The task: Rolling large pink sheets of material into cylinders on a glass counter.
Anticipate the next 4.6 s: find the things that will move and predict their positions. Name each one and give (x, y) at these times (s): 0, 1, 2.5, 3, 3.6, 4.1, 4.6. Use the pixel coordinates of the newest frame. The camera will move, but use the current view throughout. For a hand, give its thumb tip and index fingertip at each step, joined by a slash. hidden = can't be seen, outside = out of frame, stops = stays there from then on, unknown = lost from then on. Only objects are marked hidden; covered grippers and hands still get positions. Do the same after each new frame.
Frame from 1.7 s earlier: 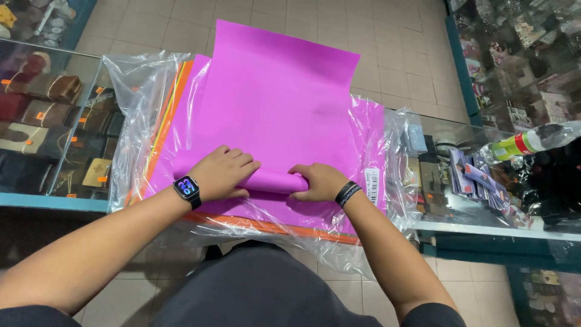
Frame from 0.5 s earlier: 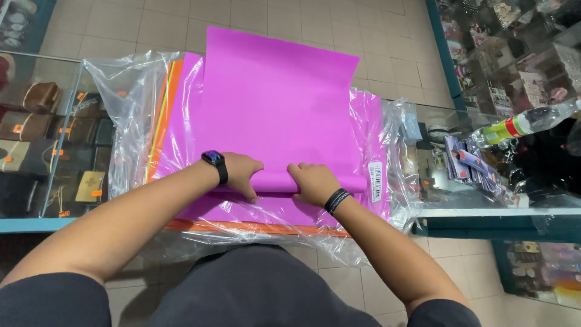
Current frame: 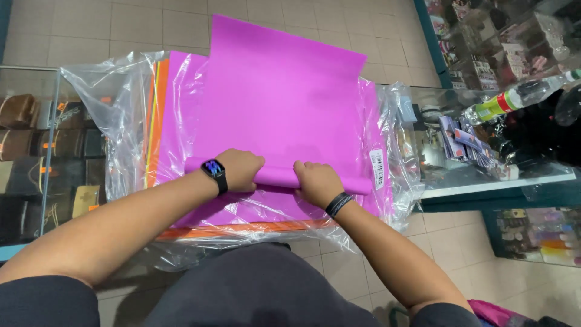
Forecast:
pink foam sheet: (281, 118) (293, 130) (278, 163) (254, 169) (231, 214) (282, 257) (353, 279)
left hand: (251, 186)/(259, 170) (251, 186)/(257, 174) (261, 233)/(249, 225) (249, 228)/(236, 215) (211, 248)/(210, 234) (255, 284)/(252, 263) (325, 303)/(314, 289)
right hand: (297, 193)/(301, 175) (295, 201)/(302, 188) (310, 219)/(311, 202) (295, 202)/(292, 189) (277, 235)/(276, 214) (325, 278)/(321, 254) (388, 297)/(389, 281)

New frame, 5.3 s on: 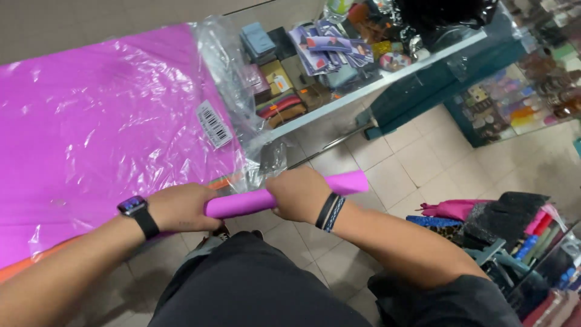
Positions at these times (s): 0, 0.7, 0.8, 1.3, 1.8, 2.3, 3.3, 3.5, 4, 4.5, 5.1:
pink foam sheet: (250, 203) (260, 14) (282, 13) (342, 18) (280, 114) (253, 150) (127, 269) (107, 287) (9, 303) outside outside
white and purple paper strip: (327, 44) (327, 44) (327, 44) (327, 44) (325, 41) (318, 44) (143, 248) (120, 265) (5, 296) outside outside
left hand: (222, 229)/(216, 214) outside/(273, 11) outside/(292, 14) (368, 31)/(359, 35) (302, 123)/(282, 125) (273, 154)/(259, 158) (101, 253)/(125, 244) (67, 278)/(105, 265) outside/(1, 306) outside outside
right hand: (278, 208)/(277, 193) (386, 113)/(363, 97) (388, 118)/(350, 101) (393, 89)/(362, 92) (334, 57)/(331, 42) (326, 44)/(319, 36) (140, 233)/(158, 232) (113, 258)/(133, 253) (12, 286)/(26, 264) outside outside

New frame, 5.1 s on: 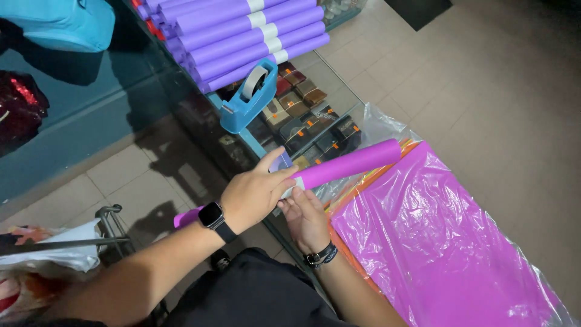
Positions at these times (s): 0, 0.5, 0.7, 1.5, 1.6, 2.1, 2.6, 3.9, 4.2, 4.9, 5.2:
pink foam sheet: (290, 184) (297, 162) (296, 156) (276, 120) (267, 111) (232, 98) (203, 69) (189, 92) (188, 91) (208, 92) (223, 101)
white and purple paper strip: (289, 177) (297, 155) (303, 147) (279, 89) (263, 74) (194, 28) (167, 15) (158, 52) (156, 51) (171, 43) (194, 55)
piece of clear tape: hidden hidden hidden hidden hidden hidden hidden (225, 120) (231, 128) (202, 98) (212, 92)
left hand: (293, 181)/(299, 168) (299, 157)/(292, 156) (294, 148)/(299, 146) (270, 112)/(281, 100) (257, 106)/(269, 89) (213, 95)/(222, 80) (196, 73)/(207, 70) (179, 98)/(185, 93) (177, 94)/(182, 97) (198, 94)/(198, 106) (215, 103)/(218, 112)
right hand: (296, 186)/(293, 185) (298, 168)/(297, 163) (295, 161)/(292, 157) (273, 127)/(272, 129) (267, 123)/(265, 126) (237, 110)/(235, 114) (209, 74)/(216, 69) (228, 120)/(228, 127) (232, 126)/(233, 130) (200, 100)/(202, 100) (213, 88)/(215, 90)

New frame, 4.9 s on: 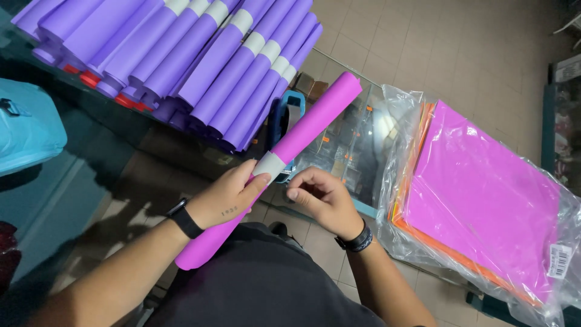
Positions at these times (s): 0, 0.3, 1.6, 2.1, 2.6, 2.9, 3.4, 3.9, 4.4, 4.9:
pink foam sheet: (270, 166) (287, 167) (337, 165) (351, 169) (329, 156) (263, 59) outside (190, 1) outside hidden
white and purple paper strip: (269, 166) (287, 165) (338, 163) (353, 165) (330, 155) (262, 58) outside outside outside hidden
piece of clear tape: (288, 186) (296, 177) (340, 167) hidden hidden hidden hidden hidden hidden hidden
left hand: (266, 177)/(261, 183) (287, 177)/(281, 178) (337, 173)/(327, 172) (353, 171)/(346, 185) (336, 165)/(324, 165) (278, 79)/(260, 69) (186, 30)/outside (191, 23)/outside (186, 10)/outside unknown
right hand: (287, 191)/(288, 189) (296, 173)/(297, 172) (349, 169)/(361, 166) (353, 180)/(345, 162) (371, 177)/(375, 148) (345, 214)/(334, 200) (315, 226)/(310, 212) (305, 243)/(304, 238) (332, 258)/(330, 251) (363, 283)/(356, 276)

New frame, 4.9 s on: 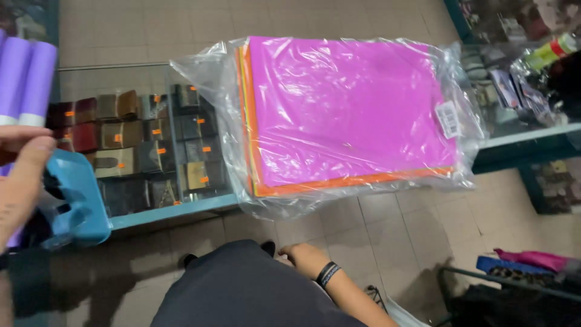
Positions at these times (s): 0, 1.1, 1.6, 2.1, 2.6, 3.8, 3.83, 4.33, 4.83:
pink foam sheet: (350, 109) (350, 109) (350, 109) (350, 109) (357, 107) (400, 111) (403, 111) (414, 112) (416, 110)
right hand: (282, 261)/(279, 255) (461, 161)/(459, 162) (452, 124)/(448, 122) (450, 130)/(447, 133) (446, 136)/(448, 140) (492, 143)/(492, 150) (494, 143)/(496, 151) (501, 136)/(496, 146) (513, 138)/(496, 147)

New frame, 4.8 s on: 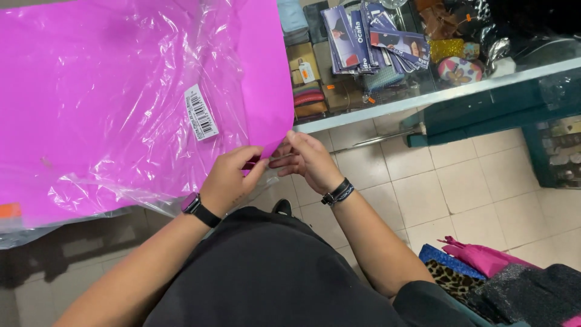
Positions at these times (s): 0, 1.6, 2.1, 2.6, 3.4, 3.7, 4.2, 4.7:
pink foam sheet: (145, 100) outside (55, 29) (26, 95) (130, 99) (112, 109) (127, 99) (121, 101)
right hand: (290, 132)/(279, 144) outside (111, 47)/outside (112, 146)/(52, 114) (212, 201)/(205, 188) (141, 177)/(141, 146) (85, 178)/(44, 105) (103, 167)/(68, 108)

